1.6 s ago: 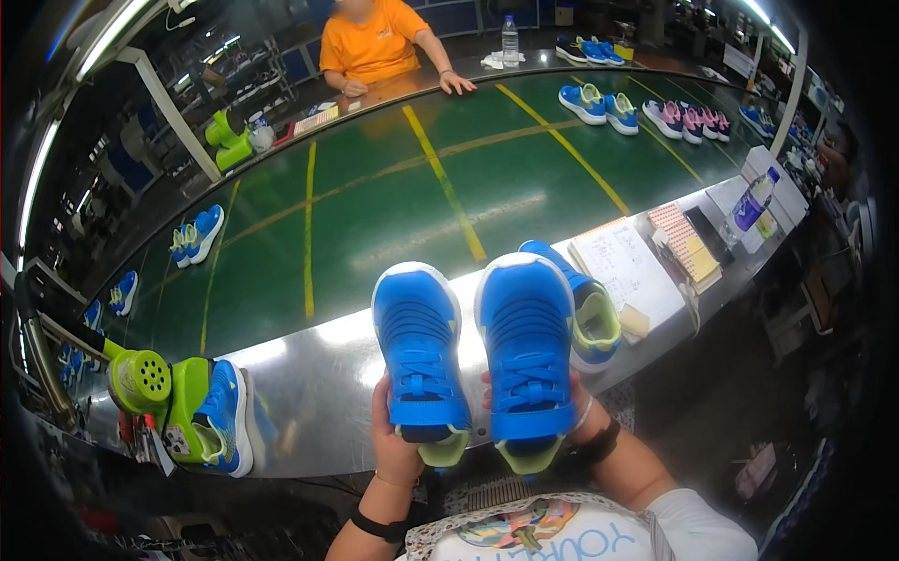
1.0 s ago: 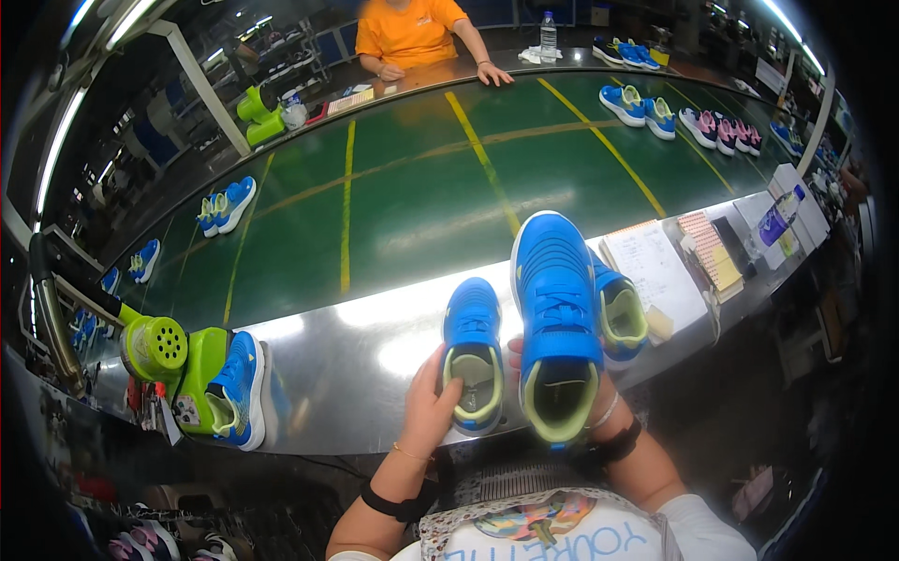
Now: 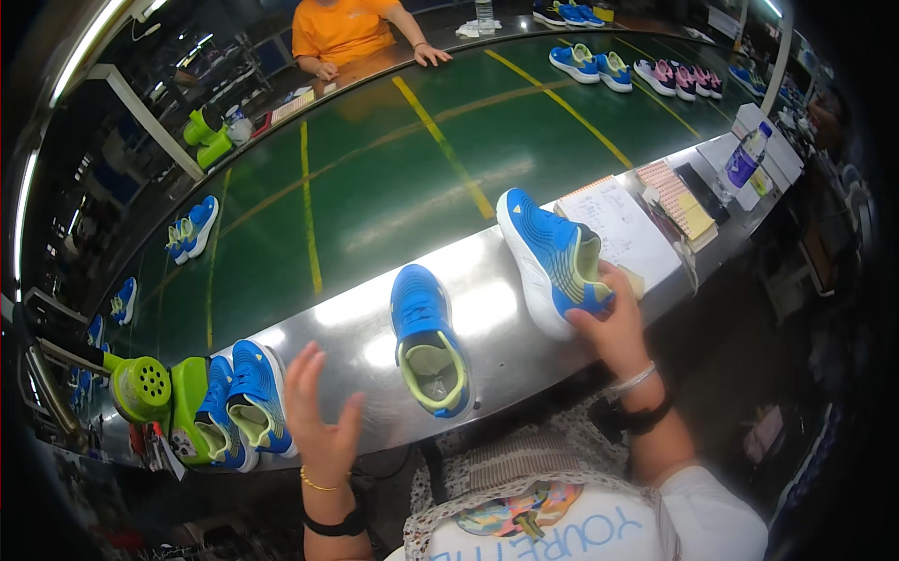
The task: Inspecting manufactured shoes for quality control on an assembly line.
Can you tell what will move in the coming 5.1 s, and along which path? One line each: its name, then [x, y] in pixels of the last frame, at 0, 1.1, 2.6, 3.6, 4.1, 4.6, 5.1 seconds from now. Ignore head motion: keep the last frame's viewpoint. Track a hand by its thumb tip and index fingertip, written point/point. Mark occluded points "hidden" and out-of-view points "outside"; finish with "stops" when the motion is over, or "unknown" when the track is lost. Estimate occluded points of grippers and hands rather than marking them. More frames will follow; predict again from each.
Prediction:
blue sneaker with lime lining: [553, 262] [480, 313] [487, 379] [532, 356] [541, 347] [538, 322] [527, 330]
left hand: [360, 394]/[320, 354] [474, 366]/[423, 294] [419, 347]/[453, 279] [414, 336]/[440, 283] [438, 350]/[429, 304] [444, 348]/[442, 324] [412, 349]/[436, 321]
right hand: [566, 314]/[591, 283] [571, 326]/[582, 303] [549, 464]/[560, 449] [690, 226]/[692, 224] [685, 205]/[685, 201] stops

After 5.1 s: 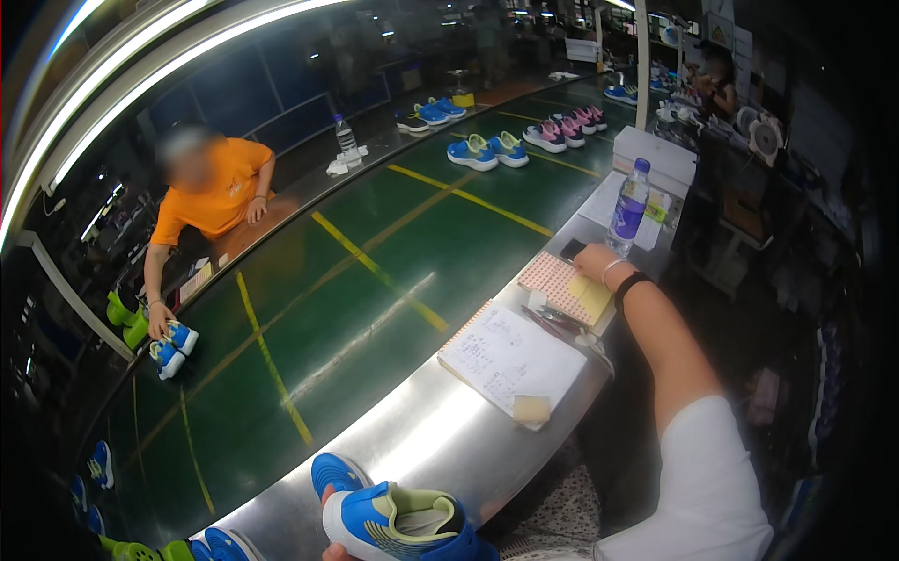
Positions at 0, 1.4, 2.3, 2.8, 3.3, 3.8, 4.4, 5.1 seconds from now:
blue sneaker with lime lining: [337, 474] [337, 474] [337, 474] [344, 494] [340, 506] outside hidden hidden
blue sneaker with lime lining: [403, 525] [365, 489] [323, 507] [365, 487] [369, 526] hidden hidden hidden
left hand: [332, 539]/[349, 506] [386, 541]/[310, 487] [393, 546]/[300, 515] [400, 559]/[368, 533] outside/[373, 546] unknown
right hand: [577, 273]/[577, 270] [408, 523]/[388, 522] outside/[364, 560] [426, 537]/[410, 521] [400, 419]/[386, 397] [392, 368]/[386, 351] [385, 345]/[383, 329] [382, 341]/[380, 328]

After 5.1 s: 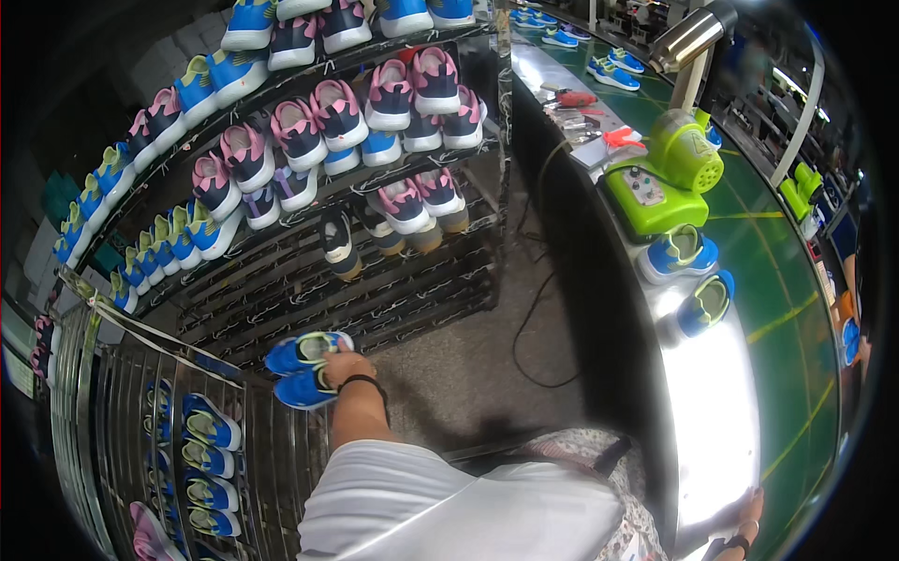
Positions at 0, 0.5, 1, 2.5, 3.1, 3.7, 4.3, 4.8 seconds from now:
blue sneaker with lime lining: [306, 388] [275, 264] hidden hidden hidden hidden hidden hidden
blue sneaker with lime lining: [306, 352] [307, 257] hidden hidden hidden hidden hidden hidden
left hand: [343, 336]/[337, 354] [315, 278]/[300, 266] unknown
right hand: [752, 491]/[755, 489] [751, 515]/[756, 507] [757, 493]/[758, 506] [698, 544]/[702, 551] stops

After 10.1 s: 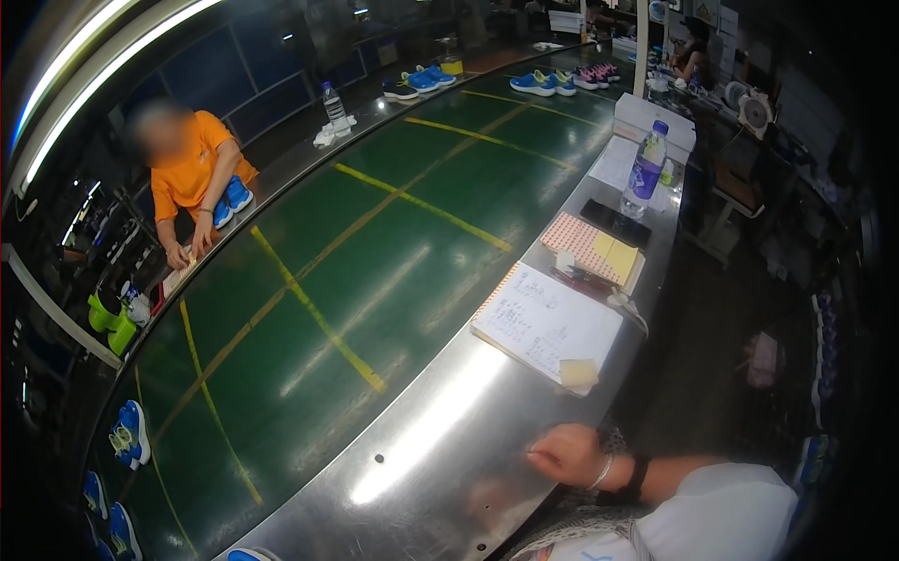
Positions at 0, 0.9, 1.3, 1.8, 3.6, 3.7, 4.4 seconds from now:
right hand: [531, 455]/[540, 451] [532, 454]/[539, 451] [529, 451]/[535, 448] [534, 444]/[541, 445] [510, 441]/[520, 442] stops

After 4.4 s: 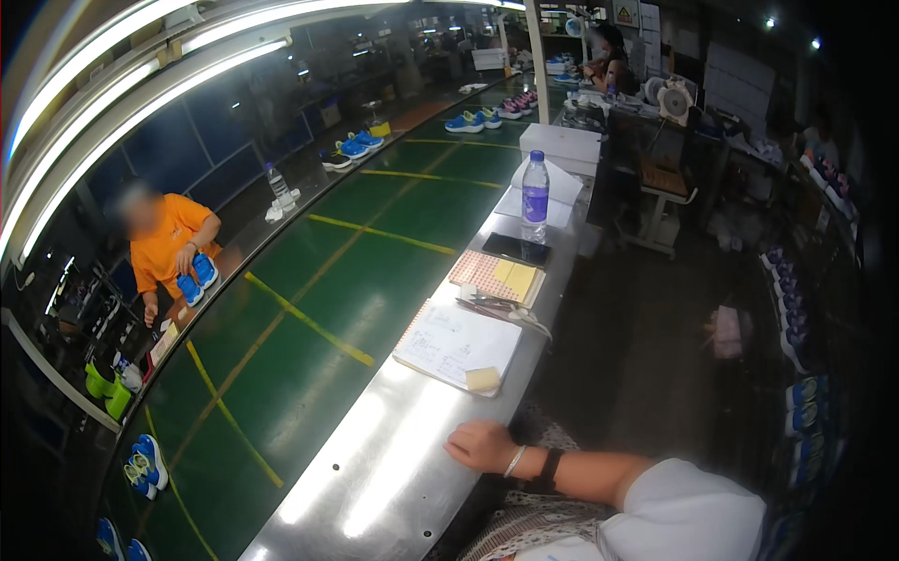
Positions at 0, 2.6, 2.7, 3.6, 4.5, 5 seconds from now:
pair of blue sneakers: hidden [270, 404] [270, 404] [270, 404] [299, 404] [327, 403]
left hand: outside [369, 476]/[347, 454] [380, 455]/[356, 432] [265, 391]/[264, 385] [274, 376]/[263, 350] [289, 413]/[309, 397]
right hand: [448, 444]/[459, 445] [554, 492]/[570, 455] [548, 501]/[560, 463] [528, 500]/[533, 483] [520, 486]/[534, 469] [520, 494]/[530, 473]

